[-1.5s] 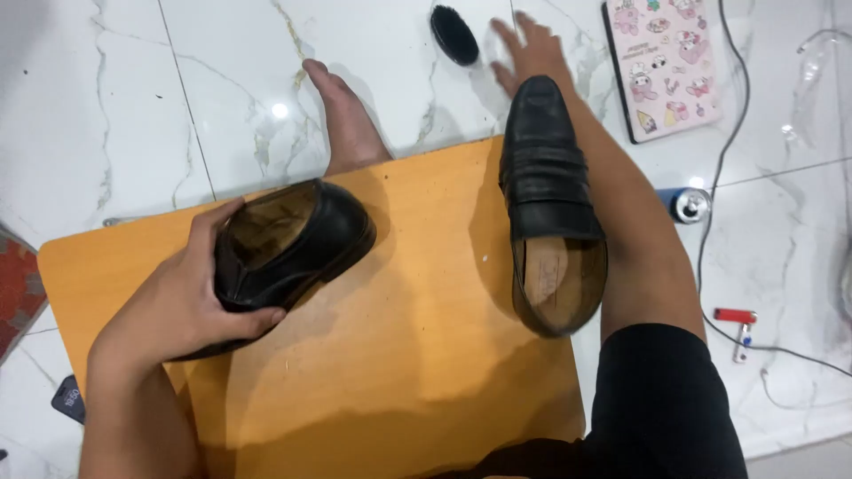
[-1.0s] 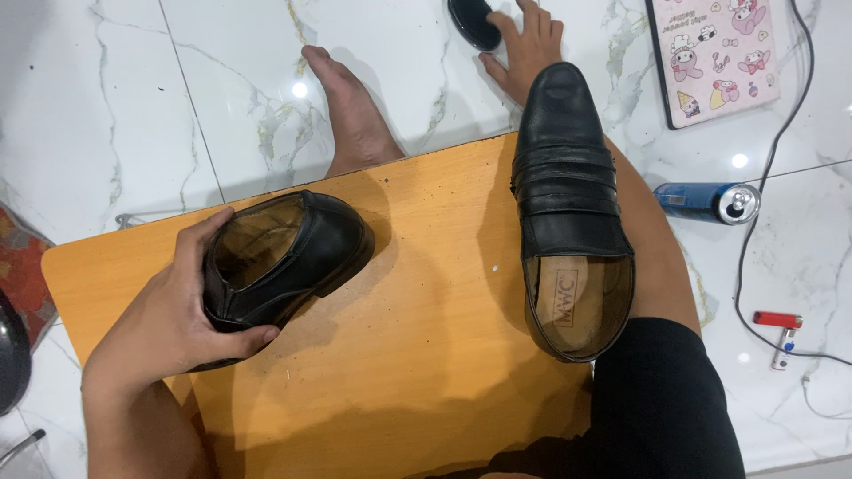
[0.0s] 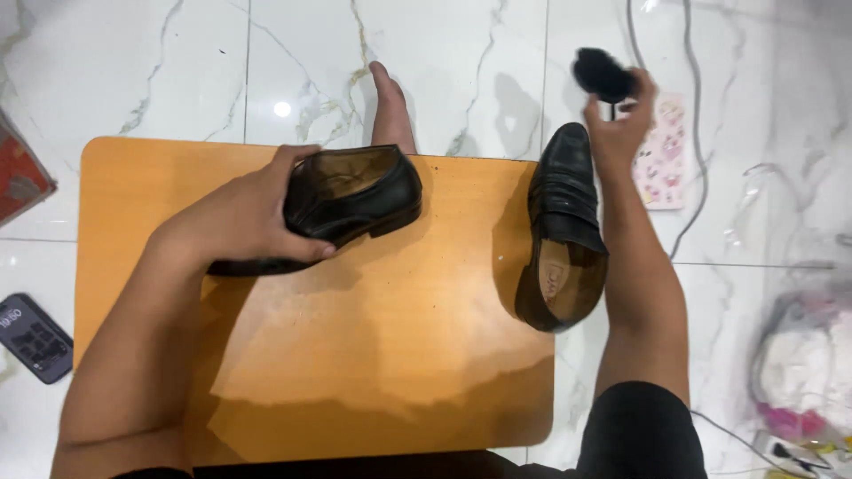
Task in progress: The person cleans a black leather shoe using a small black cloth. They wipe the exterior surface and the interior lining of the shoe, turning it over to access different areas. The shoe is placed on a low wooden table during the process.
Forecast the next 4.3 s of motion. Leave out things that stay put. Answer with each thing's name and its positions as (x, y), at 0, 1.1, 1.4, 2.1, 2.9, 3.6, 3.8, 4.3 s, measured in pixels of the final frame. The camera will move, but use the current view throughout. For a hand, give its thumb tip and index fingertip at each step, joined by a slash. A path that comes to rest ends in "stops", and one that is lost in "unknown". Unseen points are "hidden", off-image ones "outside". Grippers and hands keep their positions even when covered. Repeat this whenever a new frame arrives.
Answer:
black leather loafer with metal buckle: (333, 210) (331, 204) (327, 200) (320, 199) (317, 190) (314, 197) stops
black oval shoe brush: (604, 76) (399, 217) (380, 218) (363, 221) (359, 214) (401, 197) (355, 227) (385, 209)
left hand: (319, 258)/(307, 149) (332, 250)/(320, 145) (333, 248)/(321, 145) (328, 241)/(314, 139) (333, 245)/(312, 133) (331, 245)/(310, 138) (332, 242)/(317, 135) (334, 243)/(310, 143)
right hand: (590, 101)/(633, 65) (388, 224)/(408, 181) (364, 227)/(370, 199) (341, 232)/(344, 200) (340, 229)/(340, 197) (384, 203)/(401, 170) (336, 240)/(340, 205) (363, 216)/(376, 181)

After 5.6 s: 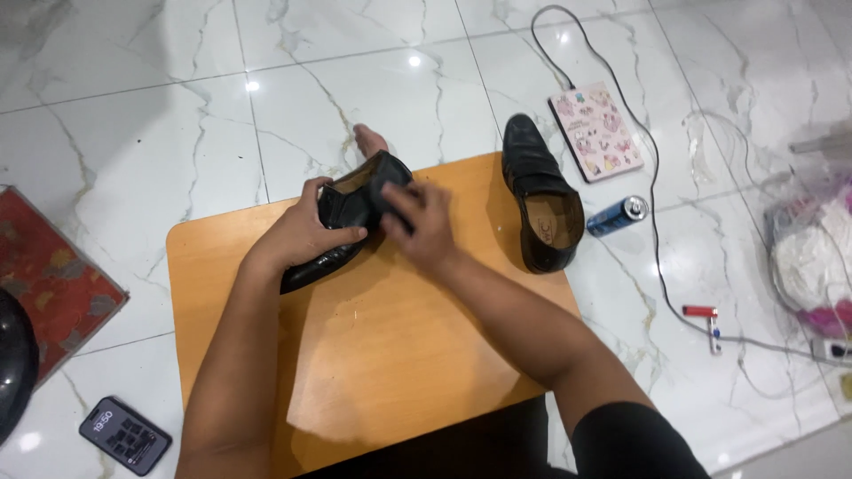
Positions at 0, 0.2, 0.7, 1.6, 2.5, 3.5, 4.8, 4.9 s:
black leather loafer with metal buckle: (346, 213) (351, 217) (353, 223) (355, 223) stops
black oval shoe brush: (393, 200) (395, 208) (401, 200) (406, 199) (408, 199) (381, 241) (375, 258) (398, 220)
left hand: (369, 230)/(331, 183) (372, 237)/(335, 188) (375, 264)/(340, 186) (365, 267)/(339, 186) (357, 220)/(336, 186) (350, 209)/(334, 187) stops
right hand: (381, 218)/(383, 189) (383, 226)/(382, 199) (391, 209)/(391, 179) (397, 205)/(406, 178) (401, 204)/(410, 178) (366, 257)/(369, 231) (364, 278)/(362, 253) (397, 227)/(390, 207)

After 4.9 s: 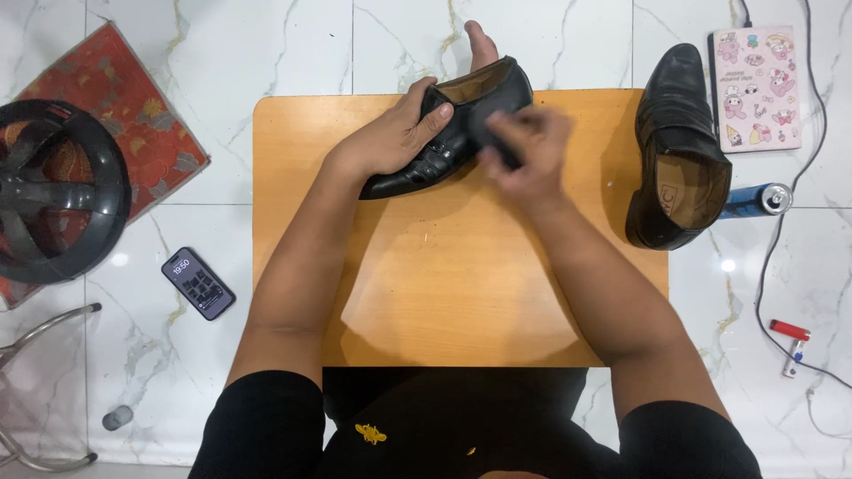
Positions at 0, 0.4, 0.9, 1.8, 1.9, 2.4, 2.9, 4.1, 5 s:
black oval shoe brush: (495, 136) (476, 162) (556, 96) (565, 92) (562, 93) (488, 148) (489, 147) (553, 101) (549, 103)
left hand: (444, 110)/(430, 80) (445, 110)/(431, 79) (455, 136)/(439, 73) (459, 187)/(442, 79) (462, 174)/(440, 79) (442, 167)/(435, 77) (452, 171)/(437, 76) (462, 195)/(445, 72) (468, 189)/(449, 71)
right hand: (491, 143)/(492, 116) (455, 186)/(461, 154) (548, 99)/(563, 72) (561, 93)/(571, 70) (559, 93)/(568, 70) (473, 160)/(488, 128) (472, 159)/(488, 127) (547, 110)/(564, 82) (543, 109)/(559, 81)

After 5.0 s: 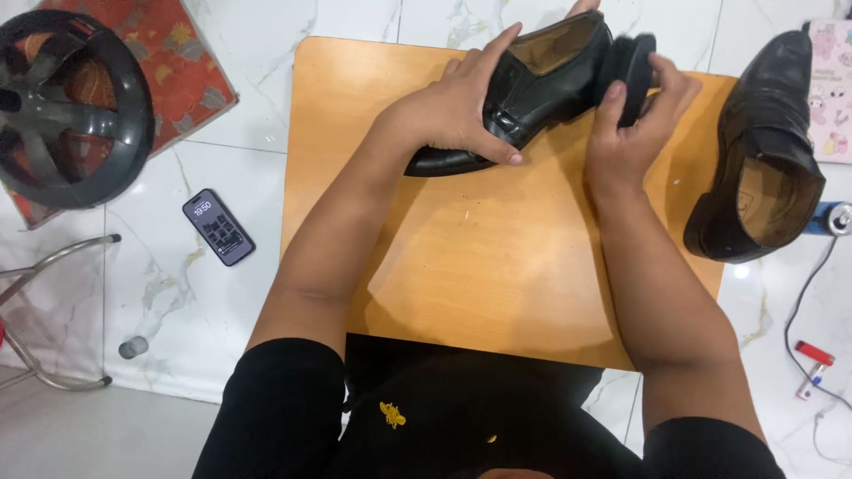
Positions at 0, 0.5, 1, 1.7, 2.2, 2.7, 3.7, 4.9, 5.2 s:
black leather loafer with metal buckle: (516, 101) (525, 98) (531, 100) (523, 113) (518, 115) (511, 118) stops
black oval shoe brush: (630, 80) (614, 89) (600, 88) (610, 83) (608, 86) stops
left hand: (512, 167)/(512, 28) (517, 163)/(520, 24) (522, 165)/(537, 26) (505, 163)/(537, 57) (490, 152)/(536, 57) (499, 143)/(534, 58) (495, 135)/(532, 70) (468, 138)/(483, 134) (468, 142)/(482, 134)
right hand: (620, 86)/(649, 55) (600, 100)/(631, 66) (584, 105)/(617, 69) (599, 89)/(631, 59) stops

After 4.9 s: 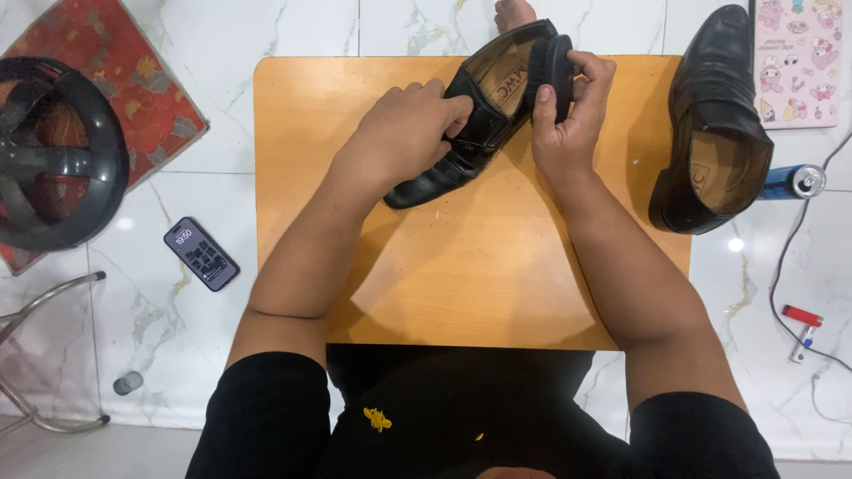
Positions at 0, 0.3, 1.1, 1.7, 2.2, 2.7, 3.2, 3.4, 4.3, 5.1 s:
black leather loafer with metal buckle: (471, 120) (471, 121) (471, 112) (420, 135) (420, 134) (434, 141) (437, 147) (427, 145) (437, 142) (427, 141)
black oval shoe brush: (552, 77) (553, 79) (567, 97) (562, 91) (572, 90) (508, 110) (526, 92) (486, 130) (479, 130) (493, 113)
left hand: (431, 142)/(444, 137) (432, 145)/(443, 137) (502, 127)/(483, 79) (411, 93)/(400, 44) (393, 78)/(390, 65) (430, 108)/(401, 78) (394, 152)/(403, 100) (405, 143)/(419, 91) (416, 132)/(433, 98) (397, 140)/(414, 97)
right hand: (545, 83)/(569, 51) (546, 85)/(571, 54) (559, 106)/(579, 65) (559, 96)/(576, 69) (563, 98)/(586, 70) (488, 128)/(521, 89) (514, 105)/(537, 70) (476, 142)/(498, 102) (464, 150)/(480, 114) (484, 128)/(494, 91)

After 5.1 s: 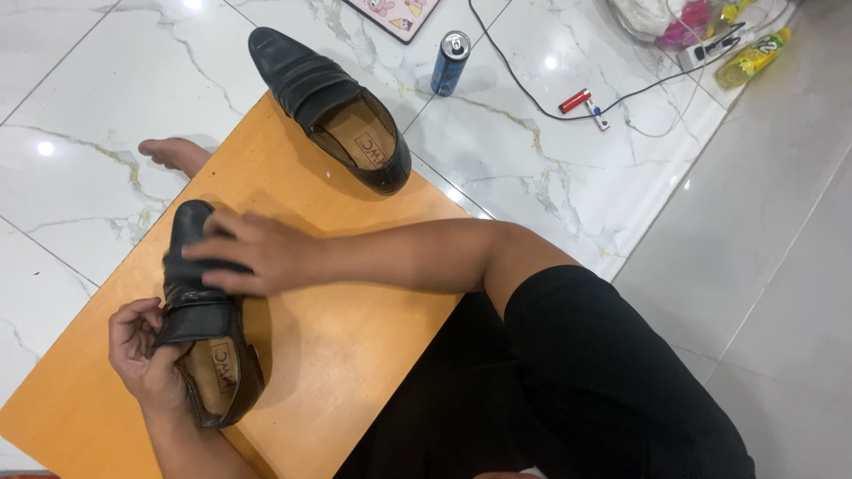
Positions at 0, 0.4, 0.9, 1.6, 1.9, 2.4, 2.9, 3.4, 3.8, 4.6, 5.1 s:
black leather loafer with metal buckle: (202, 317) (204, 316) (216, 314) (209, 313) (209, 313) (211, 311) (215, 309) (216, 309) (223, 306) (233, 302) (216, 313)
black oval shoe brush: (206, 263) (209, 254) (216, 275) (210, 274) (212, 254) (215, 274) (217, 238) (216, 278) (225, 273) (229, 238) (214, 290)
left hand: (176, 344)/(153, 306) (178, 350)/(153, 305) (190, 342)/(173, 320) (178, 346)/(168, 322) (181, 345)/(169, 322) (179, 346)/(169, 318) (187, 340)/(172, 317) (188, 339)/(172, 316) (196, 329)/(185, 310) (206, 320)/(187, 301) (182, 341)/(168, 320)
right hand: (212, 279)/(188, 252) (213, 269)/(195, 242) (223, 289)/(195, 260) (222, 291)/(196, 263) (219, 270)/(198, 243) (226, 292)/(199, 265) (223, 256)/(205, 228) (229, 297)/(199, 271) (236, 292)/(209, 269) (223, 250)/(208, 220) (231, 310)/(199, 287)

